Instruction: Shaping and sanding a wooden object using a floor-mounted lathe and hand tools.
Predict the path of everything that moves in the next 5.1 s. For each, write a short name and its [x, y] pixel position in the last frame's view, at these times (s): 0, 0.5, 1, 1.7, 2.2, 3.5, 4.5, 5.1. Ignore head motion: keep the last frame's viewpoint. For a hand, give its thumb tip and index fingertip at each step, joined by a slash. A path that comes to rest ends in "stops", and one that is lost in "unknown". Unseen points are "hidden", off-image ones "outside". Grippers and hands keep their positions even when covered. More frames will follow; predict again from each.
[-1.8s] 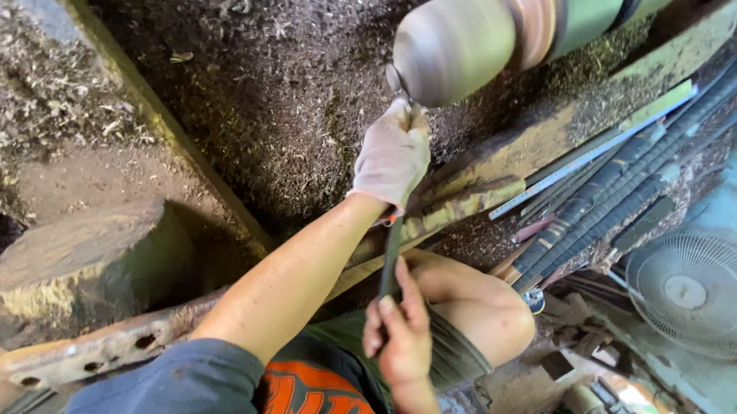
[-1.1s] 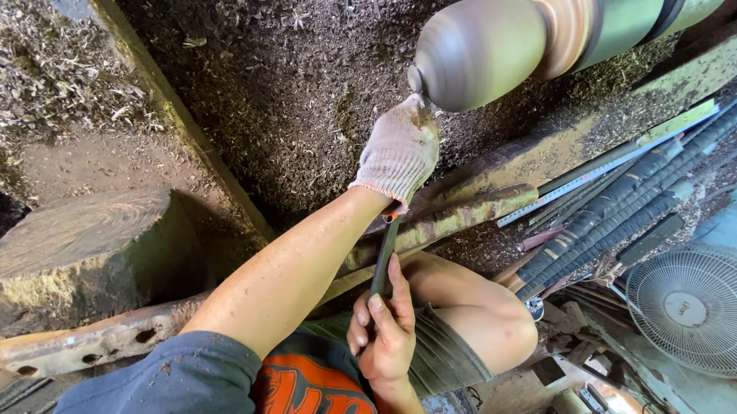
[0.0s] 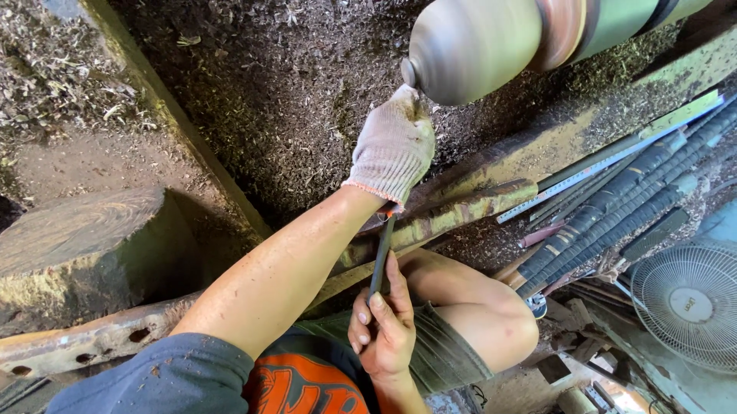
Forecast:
long flat steel turning chisel: [386, 236] [385, 236] [400, 243] [406, 236] [425, 236] [480, 225] [429, 233] [422, 225]
left hand: [421, 118]/[418, 112] [428, 113]/[430, 111] [433, 121]/[434, 123] [438, 121]/[443, 123] [445, 124]/[449, 127] [489, 124]/[483, 135] [444, 120]/[449, 113] [431, 104]/[435, 114]
right hand: [377, 297]/[390, 255] [370, 295]/[390, 256] [388, 302]/[405, 262] [389, 300]/[406, 262] [409, 303]/[427, 266] [473, 294]/[491, 265] [413, 300]/[425, 261] [411, 284]/[429, 254]

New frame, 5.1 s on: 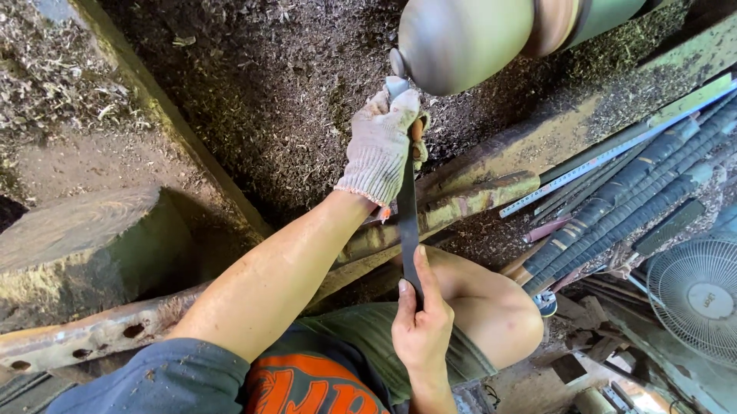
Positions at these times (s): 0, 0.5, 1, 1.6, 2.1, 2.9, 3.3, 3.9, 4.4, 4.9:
long flat steel turning chisel: [408, 219] [389, 221] [386, 227] [630, 253] [642, 179] [611, 193] [619, 188] hidden hidden hidden
dark pointed steel turning chisel: hidden hidden hidden hidden hidden hidden [573, 285] [514, 177] [513, 139] [510, 135]
left hand: [414, 93]/[419, 103] [409, 96]/[414, 96] [406, 100]/[401, 98] outside/[395, 3] outside [519, 93]/outside [431, 194]/[387, 98] [520, 115]/[502, 116] [505, 69]/[509, 84] [501, 72]/[506, 84]
right hand: [405, 280]/[422, 249] [380, 292]/[398, 252] [378, 292]/[387, 251] [563, 277]/[566, 256] [554, 209]/[580, 200] [540, 244]/[547, 225] [505, 333]/[517, 305] [517, 237]/[530, 198] [517, 214]/[530, 168] [522, 210]/[533, 167]

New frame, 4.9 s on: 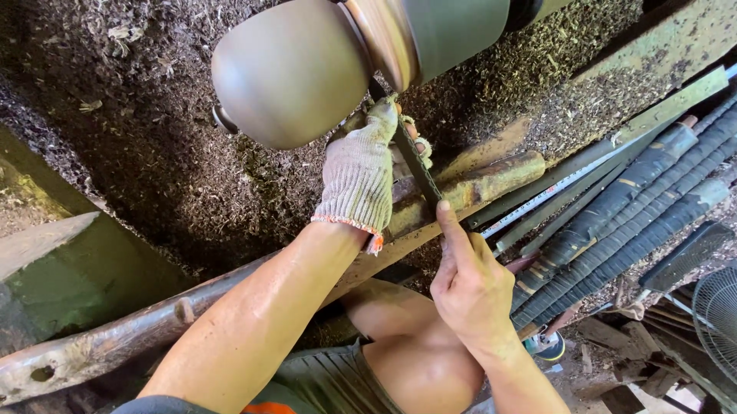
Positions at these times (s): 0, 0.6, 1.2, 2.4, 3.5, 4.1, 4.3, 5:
dark pointed steel turning chisel: [417, 169] [421, 169] [420, 169] [343, 260] [315, 219] stops
left hand: [389, 103]/[405, 113] [394, 107]/[405, 122] [393, 99]/[406, 119] [286, 243]/[274, 216] [288, 149]/[297, 163] [286, 149]/[295, 160] stops
right hand: [452, 249]/[448, 201] [448, 241]/[448, 203] [448, 241]/[447, 199] [355, 343]/[361, 297] [339, 297]/[347, 261] [338, 296]/[345, 258] [332, 302]/[340, 263] [338, 301]/[343, 261]

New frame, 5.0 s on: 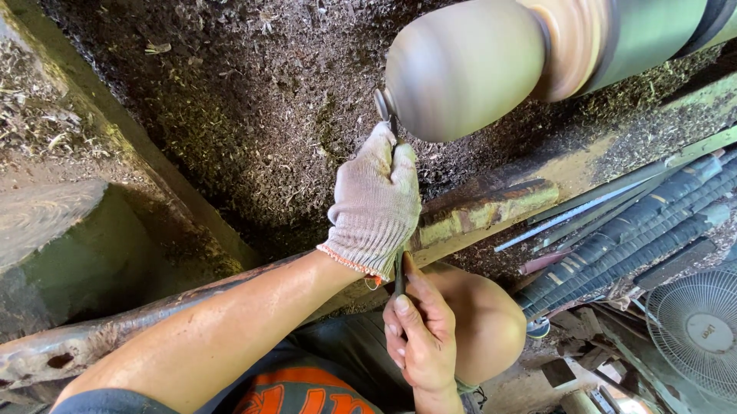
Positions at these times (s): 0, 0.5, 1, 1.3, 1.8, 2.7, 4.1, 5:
dark pointed steel turning chisel: [398, 219] [400, 225] [402, 224] [402, 223] [401, 221] [401, 219] [428, 207] [422, 210]
left hand: [406, 143]/[407, 149] [409, 150]/[409, 160] [409, 149]/[411, 158] [406, 148]/[407, 157] [406, 145]/[409, 154] [409, 148]/[407, 153] [419, 146]/[425, 164] [413, 146]/[421, 163]
right hand: [400, 301]/[404, 259] [399, 306]/[405, 263] [402, 301]/[409, 259] [402, 301]/[409, 259] [403, 298]/[408, 256] [406, 298]/[407, 258] [447, 279]/[456, 247] [440, 284]/[447, 251]

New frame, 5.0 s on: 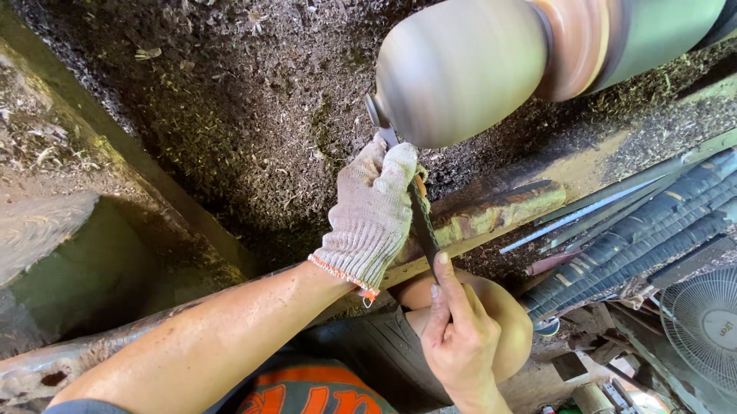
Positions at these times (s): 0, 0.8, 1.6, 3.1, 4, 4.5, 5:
dark pointed steel turning chisel: [418, 213] [417, 215] [413, 221] [408, 226] [422, 206] [425, 204] [446, 256]
left hand: [408, 148]/[416, 164] [407, 145]/[416, 159] [406, 144]/[410, 151] [409, 150]/[409, 159] [422, 158]/[419, 170] [428, 156]/[419, 166] [374, 61]/[379, 72]
right hand: [437, 288]/[444, 255] [433, 287]/[442, 256] [426, 296]/[430, 255] [418, 301]/[418, 259] [453, 295]/[452, 258] [450, 285]/[456, 254] [485, 331]/[498, 311]

